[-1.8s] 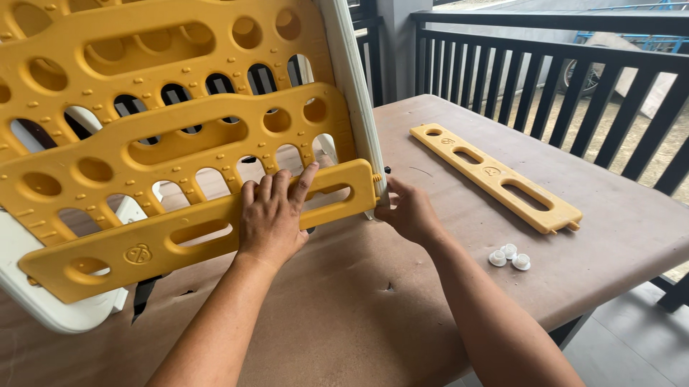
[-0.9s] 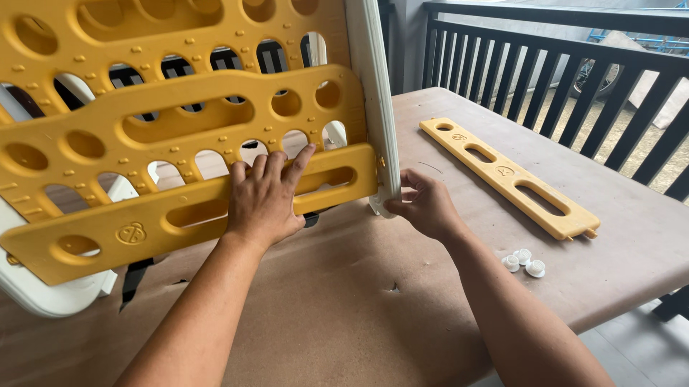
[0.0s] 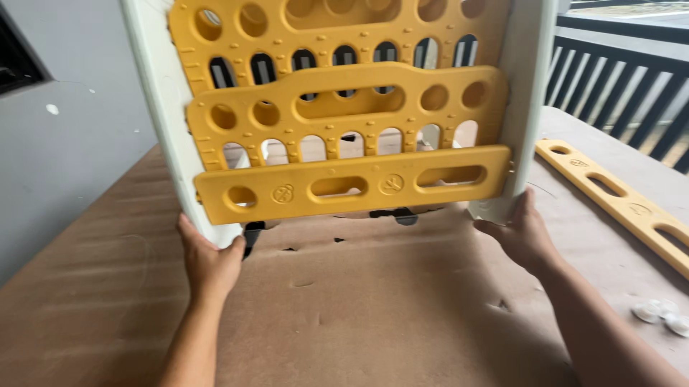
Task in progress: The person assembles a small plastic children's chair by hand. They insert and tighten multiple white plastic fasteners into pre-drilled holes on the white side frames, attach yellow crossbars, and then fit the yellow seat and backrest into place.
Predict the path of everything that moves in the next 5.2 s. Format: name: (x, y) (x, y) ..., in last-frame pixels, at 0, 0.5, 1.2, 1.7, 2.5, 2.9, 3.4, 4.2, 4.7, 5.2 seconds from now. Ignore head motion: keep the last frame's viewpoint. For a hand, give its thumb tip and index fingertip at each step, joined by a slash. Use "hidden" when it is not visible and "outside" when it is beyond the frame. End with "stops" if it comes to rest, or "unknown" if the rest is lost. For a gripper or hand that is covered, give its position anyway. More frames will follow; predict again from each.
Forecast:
white and yellow plastic chair frame: (339, 91) (321, 63) (347, 82) (373, 103) (403, 109) (426, 128) (426, 128) (426, 128) (418, 99) (426, 94)
yellow slotted crossbar: (350, 184) (339, 186) (322, 174) (279, 174) (321, 216) (334, 201) (334, 201) (334, 201) (283, 139) (283, 147)
white plastic screw fastener: (677, 324) (677, 324) (677, 324) (677, 324) (677, 324) (677, 324) outside (271, 233) (267, 227) (274, 233)
left hand: (238, 234)/(180, 209) (208, 214)/(188, 198) (185, 144)/(186, 145) (272, 157)/(275, 143) (250, 199)/(245, 189) (594, 336)/(601, 329) (579, 349)/(584, 344) (268, 246)/(266, 228) (271, 231)/(263, 192) (277, 240)/(262, 202)
right hand: (475, 220)/(505, 186) (566, 114)/(544, 106) (585, 18)/(527, 19) (414, 85)/(418, 80) (390, 214)/(404, 202) (672, 336)/outside (668, 320)/outside (281, 231)/(281, 227) (276, 230)/(278, 223) (283, 236)/(285, 228)

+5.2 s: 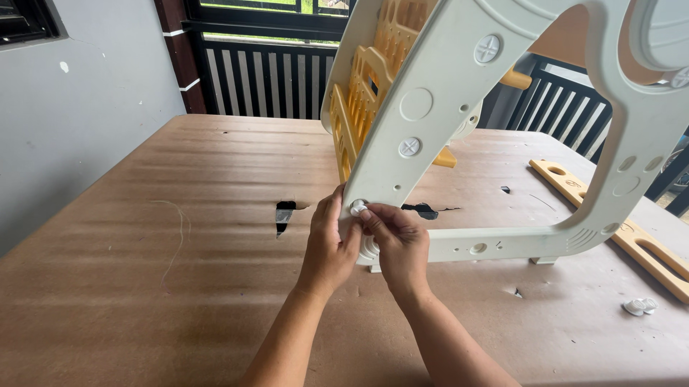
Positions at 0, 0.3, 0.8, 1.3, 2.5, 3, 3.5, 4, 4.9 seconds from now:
white and yellow plastic chair frame: (506, 108) (504, 106) (497, 117) (494, 118) (497, 109) (501, 107) (497, 110) (497, 119) (502, 113)
yellow slotted crossbar: (342, 138) (340, 132) (343, 133) (342, 140) (342, 129) (341, 127) (344, 129) (352, 125) (352, 125)
left hand: (356, 217)/(344, 181) (351, 208)/(345, 182) (352, 211)/(344, 187) (356, 216)/(349, 197) (338, 203)/(343, 191) (337, 207)/(341, 187) (347, 218)/(340, 190) (345, 213)/(334, 189) (344, 206)/(336, 189)
right hand: (364, 213)/(363, 207) (362, 208)/(386, 209) (356, 220)/(377, 175) (378, 223)/(367, 198) (352, 225)/(363, 197) (357, 214)/(353, 202) (357, 220)/(356, 209) (367, 227)/(356, 208) (369, 239)/(358, 206)

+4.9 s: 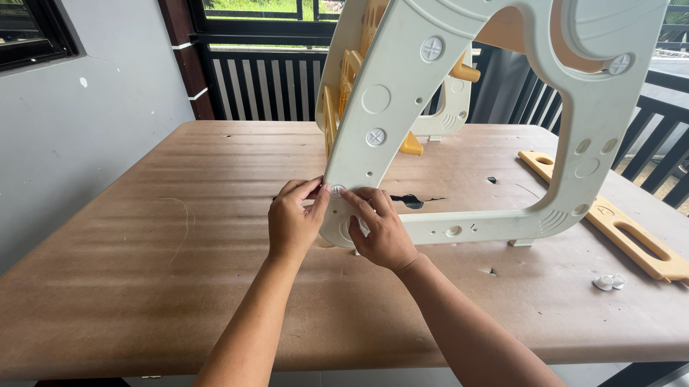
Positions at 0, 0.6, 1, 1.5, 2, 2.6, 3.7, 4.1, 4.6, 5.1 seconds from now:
yellow slotted crossbar: (601, 211) (601, 211) (601, 211) (601, 211) (601, 211) (601, 211) (604, 214) (652, 215) (673, 284) (475, 208)
left hand: (330, 191)/(324, 176) (332, 189)/(324, 175) (335, 189)/(326, 176) (334, 187)/(326, 179) (335, 193)/(327, 181) (340, 193)/(321, 192) (454, 249)/(460, 233) (453, 256)/(460, 236) (487, 276)/(488, 270) (510, 265)/(478, 226)
right hand: (354, 220)/(341, 190) (354, 215)/(342, 197) (356, 222)/(342, 192) (355, 223)/(343, 190) (362, 219)/(344, 184) (356, 217)/(348, 183) (609, 260)/(657, 233) (676, 281)/outside outside (495, 300)/(524, 247)

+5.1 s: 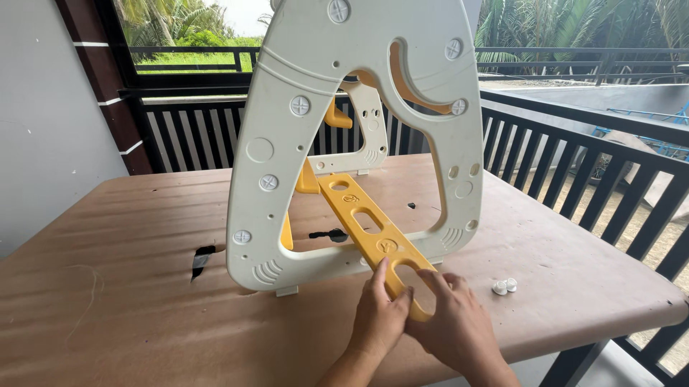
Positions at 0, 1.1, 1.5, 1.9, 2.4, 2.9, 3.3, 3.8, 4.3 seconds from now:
yellow slotted crossbar: (379, 236) (354, 189) (352, 191) (350, 195) (371, 194) (458, 216) (405, 253) (400, 266) (352, 195)
left hand: (413, 287)/(384, 253) (369, 197)/(382, 206) (356, 204)/(365, 209) (354, 212)/(363, 216) (362, 220)/(357, 196) (439, 234)/(422, 225) (393, 300)/(396, 289) (399, 288)/(370, 257) (353, 205)/(342, 197)
right hand: (398, 326)/(421, 268) (384, 239)/(373, 203) (374, 231)/(358, 210) (378, 235)/(356, 219) (425, 240)/(418, 220) (541, 205)/(603, 166) (436, 328)/(433, 296) (443, 307)/(431, 286) (371, 203)/(365, 203)

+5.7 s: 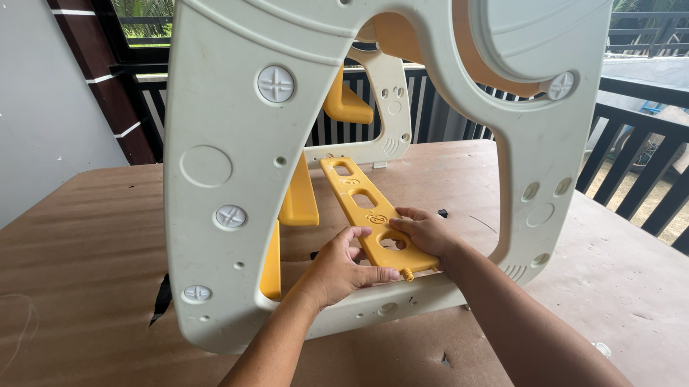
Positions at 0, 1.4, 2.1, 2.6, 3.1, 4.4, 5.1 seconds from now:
white and yellow plastic chair frame: (371, 140) (371, 140) (371, 140) (371, 140) (357, 179) (345, 202) (345, 202)
yellow slotted crossbar: (367, 206) (363, 209) (363, 220) (358, 220) (359, 223) (367, 228) (367, 228)
white plastic screw fastener: (588, 365) (588, 365) (588, 365) (588, 365) (588, 365) (588, 365) (498, 339)
left hand: (397, 273)/(368, 231) (390, 273)/(371, 247) (368, 283)/(383, 260) (373, 271)/(373, 271) (383, 266)/(374, 284) (408, 356)/(415, 343) (375, 348)/(384, 331)
right hand: (394, 219)/(389, 214) (406, 278)/(395, 245) (399, 271)/(387, 262) (391, 280)/(383, 267) (423, 322)/(385, 269) (595, 368)/(575, 335) (388, 345)/(391, 324)

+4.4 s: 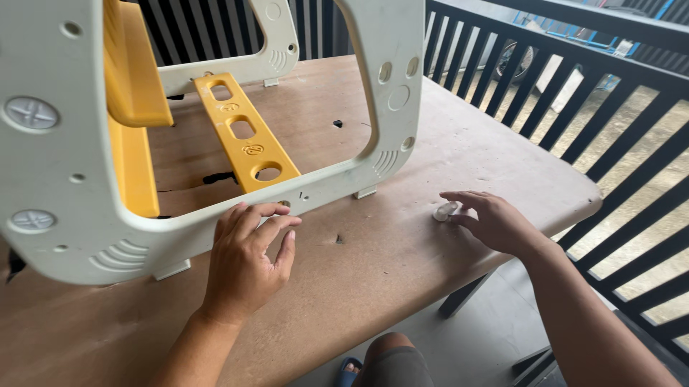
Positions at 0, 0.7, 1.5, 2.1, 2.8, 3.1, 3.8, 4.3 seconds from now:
white plastic screw fastener: (442, 213) (377, 208) (290, 202) (292, 199) (290, 199) (291, 200) (294, 204) (298, 205)
left hand: (296, 233)/(299, 221) (271, 234)/(276, 218) (279, 244)/(278, 217) (289, 247)/(278, 200) (284, 253)/(279, 201) (286, 254)/(281, 200) (283, 247)/(284, 201) (276, 232)/(279, 218)
right hand: (458, 217)/(446, 196) (288, 232)/(290, 215) (298, 205)/(303, 197) (294, 209)/(295, 198) (291, 210)/(293, 203) (291, 210)/(295, 203) (292, 210)/(302, 209) (319, 217)/(320, 197)

